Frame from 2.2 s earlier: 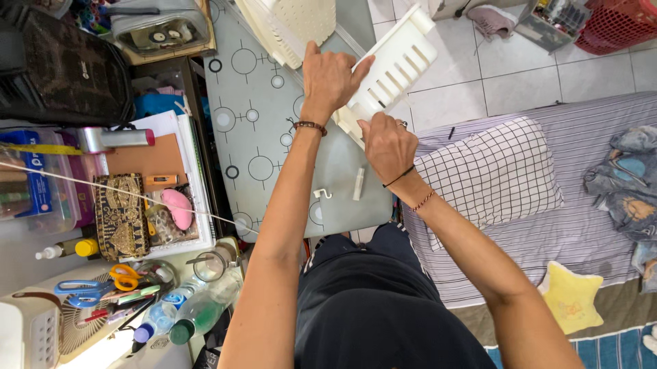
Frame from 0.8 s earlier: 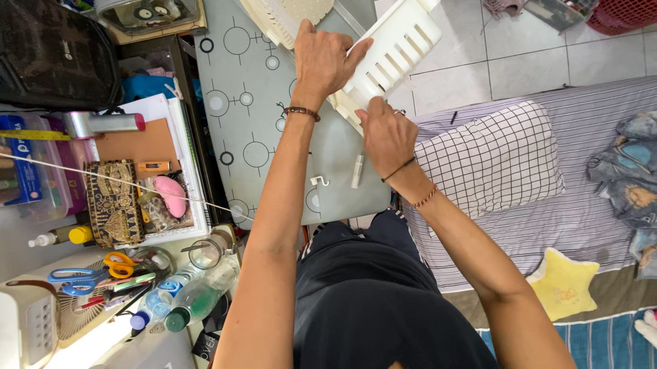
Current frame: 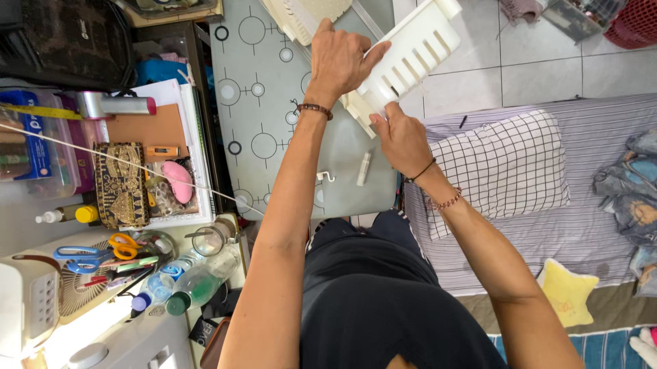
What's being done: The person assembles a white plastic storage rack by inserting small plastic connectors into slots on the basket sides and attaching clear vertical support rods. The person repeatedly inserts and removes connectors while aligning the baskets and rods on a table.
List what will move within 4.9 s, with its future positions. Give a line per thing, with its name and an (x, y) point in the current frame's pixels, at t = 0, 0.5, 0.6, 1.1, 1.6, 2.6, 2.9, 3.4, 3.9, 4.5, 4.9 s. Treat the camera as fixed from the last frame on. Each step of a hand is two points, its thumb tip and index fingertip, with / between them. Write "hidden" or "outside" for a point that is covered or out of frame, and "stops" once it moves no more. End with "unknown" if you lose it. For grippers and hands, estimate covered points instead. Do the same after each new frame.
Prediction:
short translucent plastic connector tube: hidden hidden hidden hidden hidden hidden (378, 164) (374, 162) (320, 149) (253, 143) (271, 148)
short translucent plastic connector tube: (363, 168) (363, 168) (363, 168) (363, 168) (363, 168) (363, 168) (363, 168) (363, 168) (318, 151) (248, 150) (266, 158)
left hand: (388, 45)/(354, 69) (395, 38)/(360, 59) (395, 37)/(359, 58) (394, 35)/(357, 58) (396, 36)/(361, 57) (401, 45)/(364, 62) (400, 39)/(363, 57) (384, 33)/(379, 41) (388, 51)/(382, 51) (397, 65)/(378, 72) (388, 51)/(376, 55)
right hand: (372, 117)/(386, 125) (358, 106)/(375, 120) (360, 107)/(376, 123) (360, 110)/(377, 123) (361, 108)/(377, 120) (364, 121)/(382, 125) (390, 168)/(393, 191) (372, 171)/(380, 175) (320, 157)/(327, 152) (261, 157)/(258, 141) (317, 183)/(312, 173)

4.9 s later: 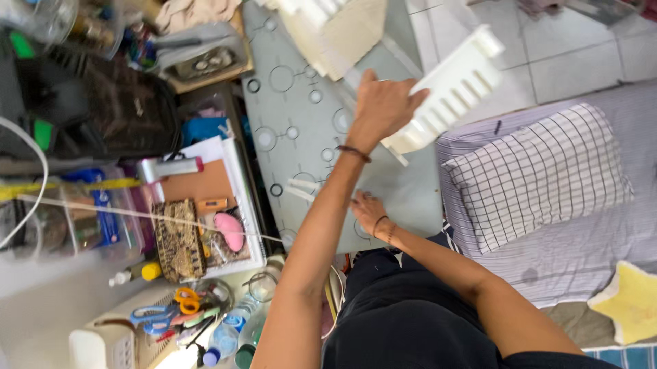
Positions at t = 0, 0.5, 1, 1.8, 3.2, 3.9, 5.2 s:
white plastic tiered basket rack: (431, 90) (445, 78) (426, 37) (407, 47) (442, 100) (450, 110) (452, 113)
left hand: (429, 89)/(416, 92) (440, 78)/(411, 96) (489, 83)/(465, 83) (558, 79)/(539, 61) (427, 124)/(395, 140) (426, 116)/(394, 135) (424, 116)/(392, 137)
right hand: (360, 212)/(354, 202) (352, 182)/(355, 176) (479, 143)/(512, 115) (505, 118)/(470, 115) (392, 176)/(408, 180) (410, 174)/(407, 192) (402, 175)/(402, 187)

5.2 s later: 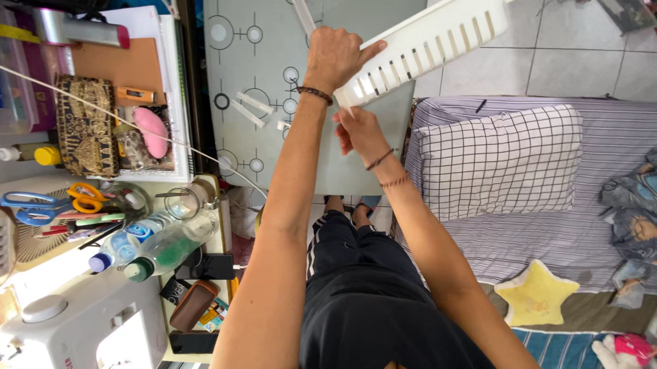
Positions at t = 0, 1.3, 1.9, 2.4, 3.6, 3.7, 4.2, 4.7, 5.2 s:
white plastic tiered basket rack: (416, 49) (419, 48) (416, 49) (421, 49) (425, 48) (427, 49) (423, 54) (404, 56) (411, 65)
left hand: (385, 43)/(344, 61) (384, 44)/(345, 61) (384, 43)/(345, 61) (382, 45)/(345, 62) (340, 111)/(349, 124) (344, 110)/(349, 124) (346, 109)/(347, 128) (328, 106)/(342, 118) (341, 118)/(341, 134)
right hand: (343, 108)/(341, 124) (349, 107)/(348, 127) (345, 111)/(351, 129) (343, 108)/(345, 128) (352, 69)/(361, 59) (353, 68)/(363, 58) (353, 69)/(364, 56) (322, 70)/(341, 68) (326, 64)/(349, 65)

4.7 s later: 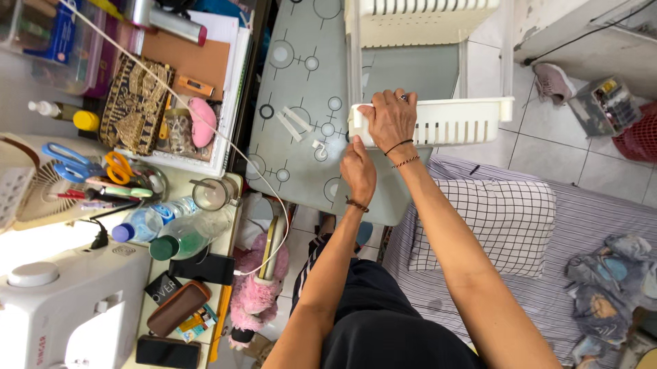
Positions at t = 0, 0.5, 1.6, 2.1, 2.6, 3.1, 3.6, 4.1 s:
white plastic tiered basket rack: (431, 111) (438, 118) (453, 90) (459, 110) (443, 115) (437, 110) (440, 109) (444, 102)
left hand: (357, 138)/(365, 153) (366, 151)/(361, 165) (459, 109)/(428, 112) (461, 108)/(428, 104) (431, 108)/(391, 99) (428, 107)/(393, 102) (429, 105)/(391, 103) (434, 97)/(393, 96)
right hand: (361, 106)/(377, 108) (367, 102)/(385, 107) (468, 168)/(441, 178) (405, 162)/(387, 174) (388, 155)/(379, 169) (380, 150)/(391, 164) (392, 145)/(389, 165) (387, 137)/(389, 160)

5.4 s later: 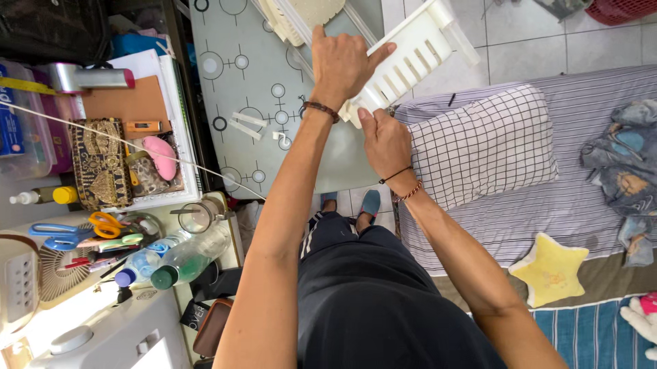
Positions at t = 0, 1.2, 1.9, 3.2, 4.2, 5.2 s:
white plastic tiered basket rack: (400, 55) (412, 25) (415, 34) (409, 32) (401, 43) (394, 49)
left hand: (395, 44)/(353, 66) (399, 16)/(366, 44) (406, 19)/(371, 45) (398, 16)/(366, 41) (391, 17)/(361, 41) (389, 17)/(355, 39)
right hand: (362, 112)/(374, 129) (390, 62)/(405, 72) (375, 85)/(391, 92) (382, 93)/(390, 91) (377, 101)/(384, 102) (376, 103)/(392, 106)

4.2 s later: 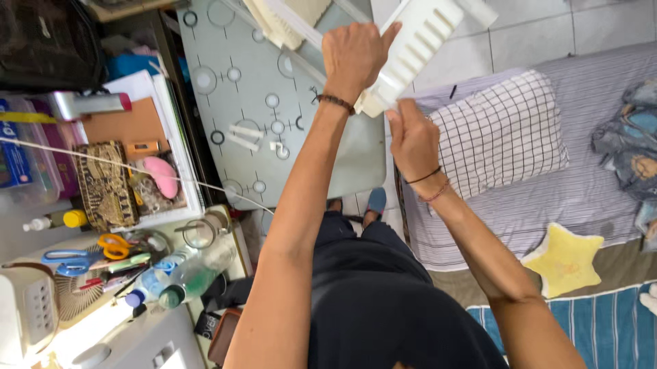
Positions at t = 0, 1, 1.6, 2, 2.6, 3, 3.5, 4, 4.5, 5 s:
white plastic tiered basket rack: (411, 46) (404, 53) (405, 54) (407, 59) (405, 61) (404, 57) stops
left hand: (398, 20)/(368, 46) (396, 19)/(362, 44) (394, 25)/(360, 46) (397, 27)/(361, 47) (398, 29)/(362, 49) (395, 29)/(359, 50) (395, 29)/(363, 44) (394, 29)/(367, 39) (391, 35)/(351, 57) (387, 35)/(353, 49)
right hand: (390, 108)/(396, 108) (389, 109)/(405, 111) (379, 111)/(394, 111) (382, 109)/(381, 122) (382, 114)/(386, 132) (380, 98)/(380, 122) (377, 102)/(380, 130) (376, 108)/(379, 126) (374, 105)/(375, 129) (369, 108)/(368, 134)

